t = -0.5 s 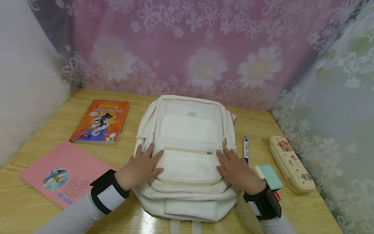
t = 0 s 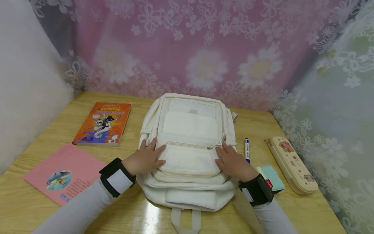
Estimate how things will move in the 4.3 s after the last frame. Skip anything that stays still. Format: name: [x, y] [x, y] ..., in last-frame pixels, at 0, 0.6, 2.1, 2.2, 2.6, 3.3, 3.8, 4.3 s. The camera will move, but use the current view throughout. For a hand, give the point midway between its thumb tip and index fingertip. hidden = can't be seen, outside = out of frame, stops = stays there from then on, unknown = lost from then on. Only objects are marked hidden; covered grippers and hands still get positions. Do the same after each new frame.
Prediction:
white backpack: [189, 148] [189, 140] [190, 140] [190, 140] [189, 140] [191, 140] [194, 140] [196, 140]
left hand: [167, 153] [170, 146] [204, 152] [204, 149] [204, 146] [206, 143] [207, 146] [217, 165]
right hand: [219, 153] [220, 144] [239, 146] [238, 147] [237, 145] [244, 149] [249, 171] [251, 174]

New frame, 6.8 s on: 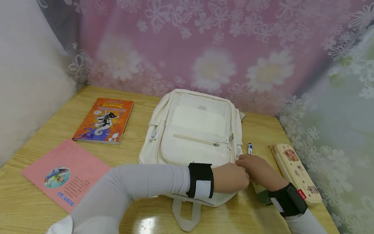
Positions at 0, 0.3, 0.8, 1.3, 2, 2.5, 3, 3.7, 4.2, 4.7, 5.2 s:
left hand: [241, 185] [239, 201] [192, 188] [161, 178] [150, 173] [151, 181] [151, 173] [134, 143] [144, 121] [150, 119] [124, 118]
right hand: [242, 170] [244, 171] [247, 170] [245, 172] [237, 173] [186, 173] [188, 172] [197, 176] [202, 178] [202, 180] [196, 184]

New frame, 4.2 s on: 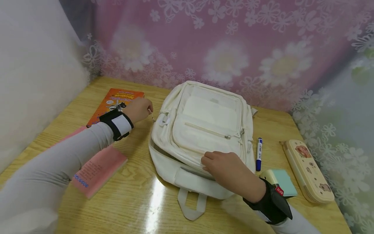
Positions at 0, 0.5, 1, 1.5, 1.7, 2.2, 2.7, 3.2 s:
orange book: [118, 104] [118, 104] [118, 104] [119, 111] [119, 111] [118, 111] [120, 108] [120, 112]
left hand: [154, 112] [159, 111] [134, 109] [110, 110] [111, 110] [112, 115] [113, 109] [106, 111]
right hand: [209, 169] [210, 172] [204, 176] [203, 174] [203, 173] [204, 175] [207, 172] [219, 138]

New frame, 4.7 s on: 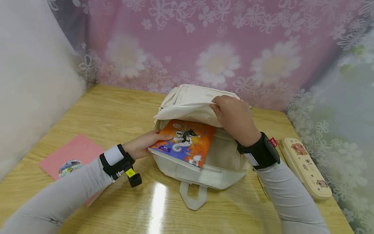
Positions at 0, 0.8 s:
orange book: [185, 139] [188, 130]
left hand: [176, 134] [179, 124]

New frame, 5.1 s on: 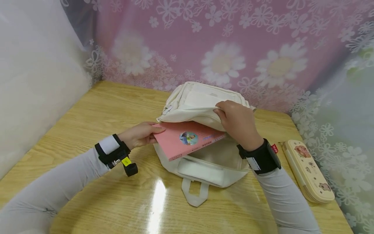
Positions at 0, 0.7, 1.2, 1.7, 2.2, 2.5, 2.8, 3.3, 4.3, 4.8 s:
white backpack: [206, 122] [207, 122] [207, 122] [206, 122] [206, 125] [206, 126] [205, 128] stops
pink book: [187, 138] [207, 137] [213, 141] [220, 140] [222, 146] [222, 146] hidden hidden hidden hidden
left hand: [168, 128] [197, 129] [199, 137] [212, 135] [217, 127] [201, 126] [196, 143] [193, 144] [163, 118] [162, 117]
right hand: [218, 111] [220, 111] [219, 112] [219, 114] [220, 121] [217, 132] [213, 148] [208, 165] [170, 111] [166, 112]

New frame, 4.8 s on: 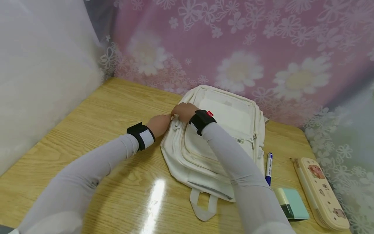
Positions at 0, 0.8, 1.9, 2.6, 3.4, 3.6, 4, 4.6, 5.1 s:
left hand: [172, 120] [165, 149] [163, 166] [168, 159] [175, 142] [175, 140] [172, 141] [172, 138] [170, 132]
right hand: [177, 116] [176, 116] [175, 144] [173, 160] [177, 166] [180, 168] [192, 174] [233, 186] [260, 192]

